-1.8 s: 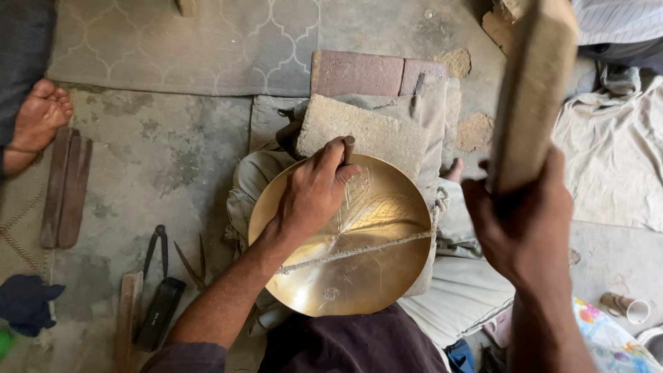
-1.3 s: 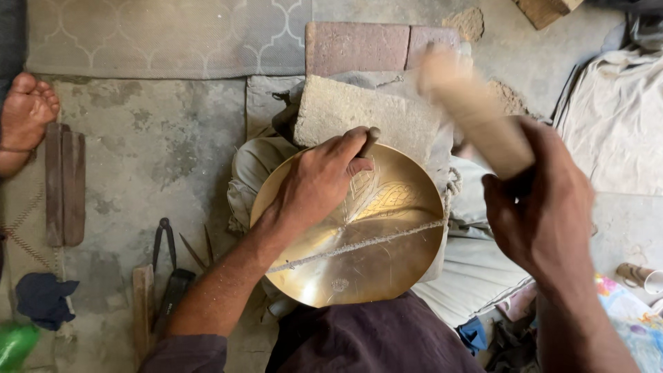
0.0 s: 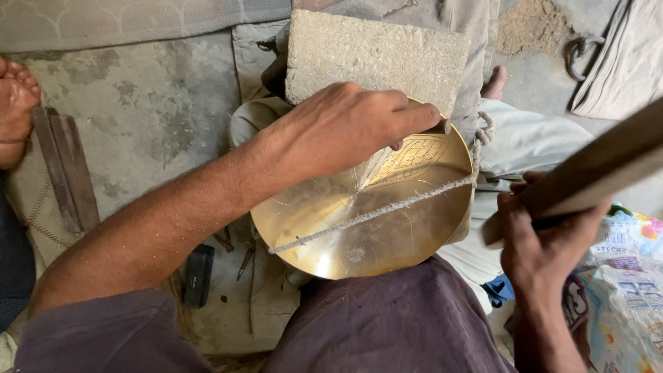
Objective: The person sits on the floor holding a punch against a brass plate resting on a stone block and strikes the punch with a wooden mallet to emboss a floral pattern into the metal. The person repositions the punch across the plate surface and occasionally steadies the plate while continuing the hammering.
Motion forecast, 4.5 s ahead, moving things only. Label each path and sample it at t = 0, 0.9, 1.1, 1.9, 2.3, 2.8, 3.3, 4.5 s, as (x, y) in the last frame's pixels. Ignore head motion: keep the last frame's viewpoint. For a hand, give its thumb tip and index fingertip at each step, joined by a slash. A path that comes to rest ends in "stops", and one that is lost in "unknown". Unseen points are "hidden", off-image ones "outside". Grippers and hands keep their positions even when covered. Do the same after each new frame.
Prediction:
wooden mallet: (585, 174) (449, 78) (497, 51) (513, 164) (524, 126) (501, 45) (461, 36) (480, 129)
metal punch: (435, 126) (345, 103) (353, 97) (427, 144) (401, 133) (347, 114) (329, 131) (391, 130)
left hand: (388, 120)/(419, 112) (363, 112)/(344, 92) (367, 116)/(351, 86) (385, 147)/(414, 132) (367, 138)/(398, 125) (357, 132)/(344, 107) (345, 139)/(328, 122) (373, 144)/(388, 123)
right hand: (517, 205)/(568, 174) (534, 88)/(509, 26) (559, 110)/(532, 50) (520, 184)/(544, 161) (547, 151)/(537, 112) (521, 100)/(503, 26) (520, 90)/(509, 19) (527, 158)/(539, 116)

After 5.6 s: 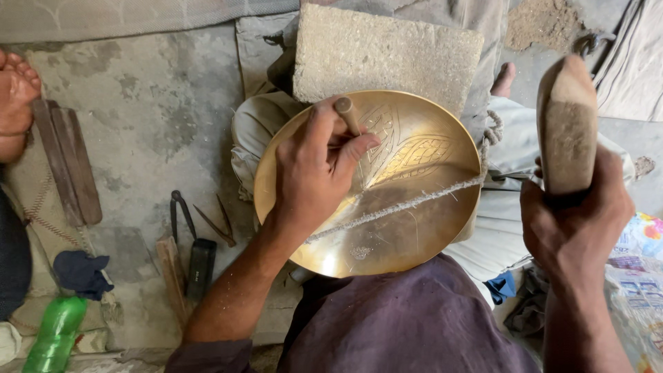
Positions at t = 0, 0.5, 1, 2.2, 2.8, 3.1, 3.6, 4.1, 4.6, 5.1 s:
wooden mallet: (568, 135) (497, 61) (587, 38) (489, 192) (578, 169) (583, 114) (414, 65) (341, 28) (474, 41) (512, 102)
metal punch: (351, 118) (361, 109) (367, 106) (441, 169) (428, 128) (419, 115) (330, 109) (313, 112) (364, 88) (381, 95)
left hand: (372, 137)/(351, 109) (382, 132)/(359, 99) (384, 130)/(366, 96) (397, 149)/(409, 152) (383, 138)/(428, 112) (375, 127)/(407, 108) (352, 115)/(333, 101) (342, 119)/(316, 109) (376, 117)/(364, 73) (387, 126)/(377, 84)
right hand: (539, 180)/(571, 155) (552, 88)/(539, 51) (563, 78)/(565, 1) (499, 211)/(525, 193) (520, 202)/(564, 183) (522, 164)/(560, 129) (520, 82)/(499, 20) (482, 45)/outside (564, 76)/(549, 21) (573, 136)/(568, 86)

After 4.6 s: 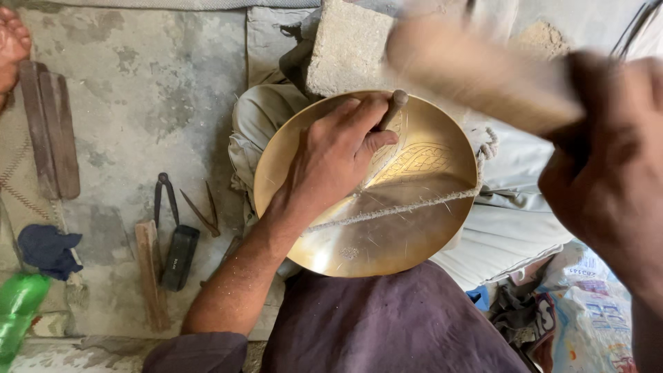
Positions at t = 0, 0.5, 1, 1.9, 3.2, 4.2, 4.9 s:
wooden mallet: (497, 83) (516, 137) (570, 108) (513, 135) (500, 103) (506, 138) (483, 206)
metal punch: (392, 110) (405, 118) (415, 124) (412, 131) (366, 114) (411, 137) (435, 182)
left hand: (398, 137)/(394, 96) (407, 147)/(403, 108) (407, 153)/(408, 117) (390, 146)/(408, 126) (385, 134)/(366, 113) (404, 158)/(406, 133) (399, 168)/(423, 169)
right hand: (571, 124)/(566, 77) (566, 173)/(567, 130) (550, 161)/(600, 106) (548, 165)/(558, 135) (565, 134)/(565, 95) (569, 164)/(585, 119) (500, 228)/(528, 211)

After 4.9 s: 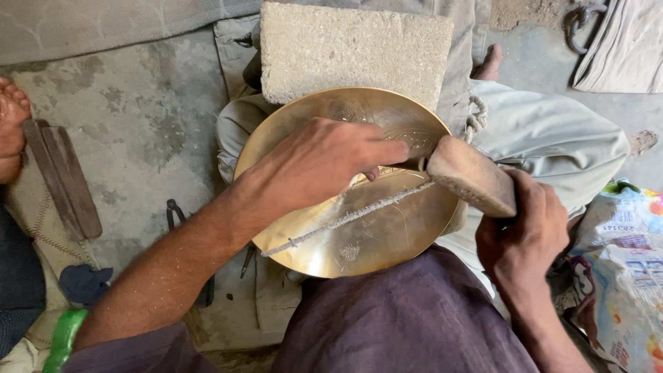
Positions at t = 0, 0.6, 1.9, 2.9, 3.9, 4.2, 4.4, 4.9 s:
wooden mallet: (474, 178) (481, 96) (512, 175) (566, 139) (284, 63) (339, 100) (383, 88) (471, 67)
metal punch: (412, 164) (353, 118) (410, 154) (399, 129) (297, 130) (316, 133) (328, 135) (356, 117)
left hand: (375, 156)/(398, 152) (368, 143)/(343, 126) (378, 162)/(398, 148) (365, 149)/(387, 123) (324, 142)/(306, 142) (332, 142)/(312, 134) (352, 138)/(330, 134) (364, 145)/(349, 117)
right hand: (496, 198)/(520, 175) (546, 111)/(543, 79) (496, 197)/(532, 171) (511, 177)/(551, 141) (453, 83)/(393, 0) (473, 72)/(422, 16) (503, 86)/(469, 14) (561, 70)/(556, 32)

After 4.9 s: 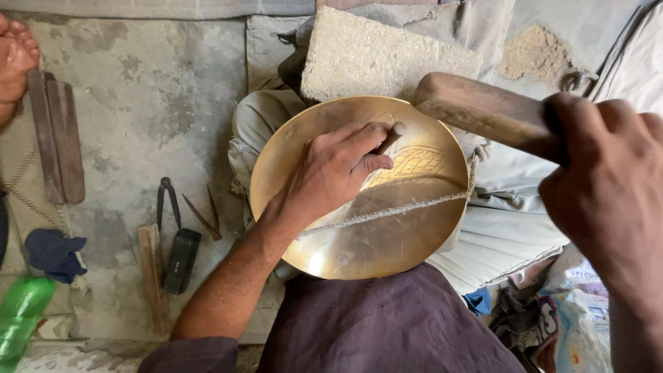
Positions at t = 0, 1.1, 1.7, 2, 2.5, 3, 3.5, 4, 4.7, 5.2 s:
wooden mallet: (497, 116) (483, 160) (472, 90) (491, 131) (555, 142) (597, 210) (448, 292) stops
metal punch: (391, 138) (401, 156) (358, 145) (392, 141) (410, 155) (288, 177) (222, 251) (264, 287) (248, 262) (253, 256)
round brass plate: (359, 188) (359, 188) (359, 188) (359, 188) (359, 188) (359, 188) (359, 188) (357, 199) (368, 206) (366, 188)
left hand: (392, 163)/(385, 137) (390, 177)/(397, 153) (373, 163)/(359, 146) (392, 167)/(390, 141) (390, 170)/(404, 148) (326, 175)/(315, 168) (245, 258)/(226, 237) (284, 287)/(273, 264) (266, 266)/(259, 240) (269, 270)/(259, 250)
right hand: (564, 132)/(565, 102) (533, 171)/(528, 146) (526, 145)/(527, 93) (549, 156)/(549, 131) (526, 188)/(544, 153) (538, 246)/(572, 232) (468, 260)/(466, 239) (431, 257)/(433, 229) (479, 221)/(479, 171) (527, 227)/(520, 195)

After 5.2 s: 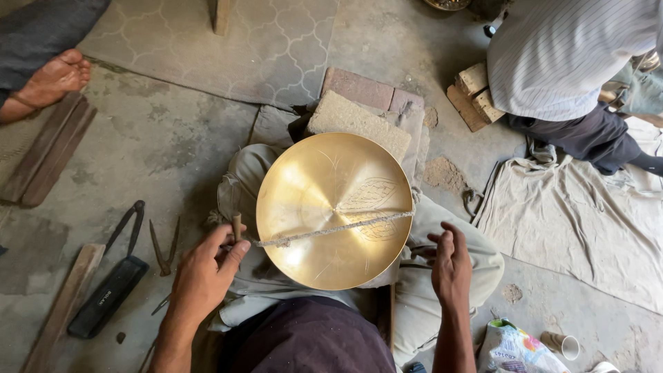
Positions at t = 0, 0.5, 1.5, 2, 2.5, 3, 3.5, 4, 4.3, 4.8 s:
wooden mallet: (392, 319) (422, 295) (488, 243) (418, 113) (403, 115) (396, 96) (436, 89) (451, 92) (452, 96) (462, 112)
metal punch: (237, 230) (238, 208) (352, 123) hidden hidden hidden (360, 130) (363, 131) stops
left hand: (249, 242)/(241, 230) (256, 217)/(245, 209) (372, 120)/(359, 115) (368, 118)/(359, 104) (363, 120)/(355, 113) (367, 122)/(360, 117) (375, 131)/(363, 130) (376, 135)/(366, 133) (377, 136)/(366, 135) (379, 140)/(367, 132)
right hand: (447, 227)/(441, 216) (403, 267)/(411, 259) (467, 264)/(477, 244) (464, 135)/(470, 103) (480, 143)/(462, 110) (466, 133)/(447, 93) (452, 124)/(450, 82) (455, 118)/(451, 92) (457, 112)/(461, 97) (458, 129)/(468, 117)

